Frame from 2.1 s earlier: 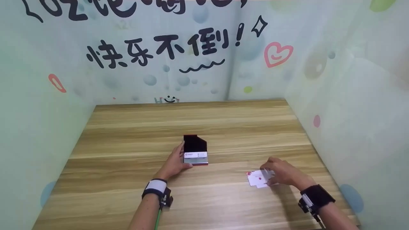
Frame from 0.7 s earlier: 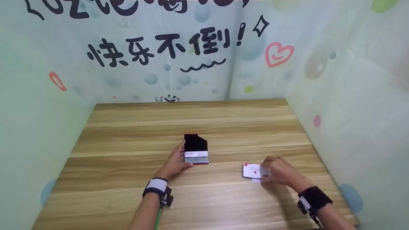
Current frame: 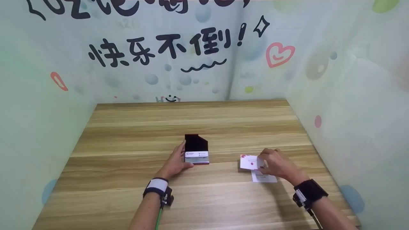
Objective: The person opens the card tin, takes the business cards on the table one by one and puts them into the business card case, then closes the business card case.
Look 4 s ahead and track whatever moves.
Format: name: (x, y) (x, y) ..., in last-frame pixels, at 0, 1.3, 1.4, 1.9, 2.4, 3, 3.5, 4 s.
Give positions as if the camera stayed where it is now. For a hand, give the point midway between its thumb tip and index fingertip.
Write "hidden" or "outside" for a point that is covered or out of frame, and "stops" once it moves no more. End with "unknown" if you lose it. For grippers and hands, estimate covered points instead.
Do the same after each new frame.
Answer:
white business card with red pattern: (252, 162) (230, 152) (228, 152) (219, 149) (209, 149) (200, 150) (196, 150) (195, 150)
right hand: (258, 160) (235, 150) (233, 150) (224, 147) (215, 146) (207, 147) (202, 147) (202, 146)

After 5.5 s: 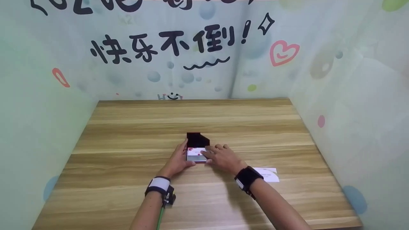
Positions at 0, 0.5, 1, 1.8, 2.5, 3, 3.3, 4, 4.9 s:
plain white business card: (267, 174) (267, 174) (267, 174) (267, 174) (275, 176) (272, 176) (271, 176) (263, 171) (248, 160)
right hand: (202, 153) (204, 153) (219, 157) (253, 167) (269, 172) (268, 171) (268, 171) (262, 166) (249, 156)

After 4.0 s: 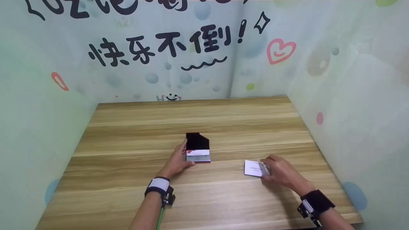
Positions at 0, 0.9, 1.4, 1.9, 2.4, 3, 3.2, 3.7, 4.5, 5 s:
plain white business card: (257, 169) (243, 158) (233, 152) (220, 149) (211, 147) (200, 146) (198, 147) (197, 148) (196, 152) (197, 153)
right hand: (261, 164) (248, 155) (237, 150) (226, 145) (216, 143) (205, 143) (203, 143) (199, 145) (199, 152) (201, 151)

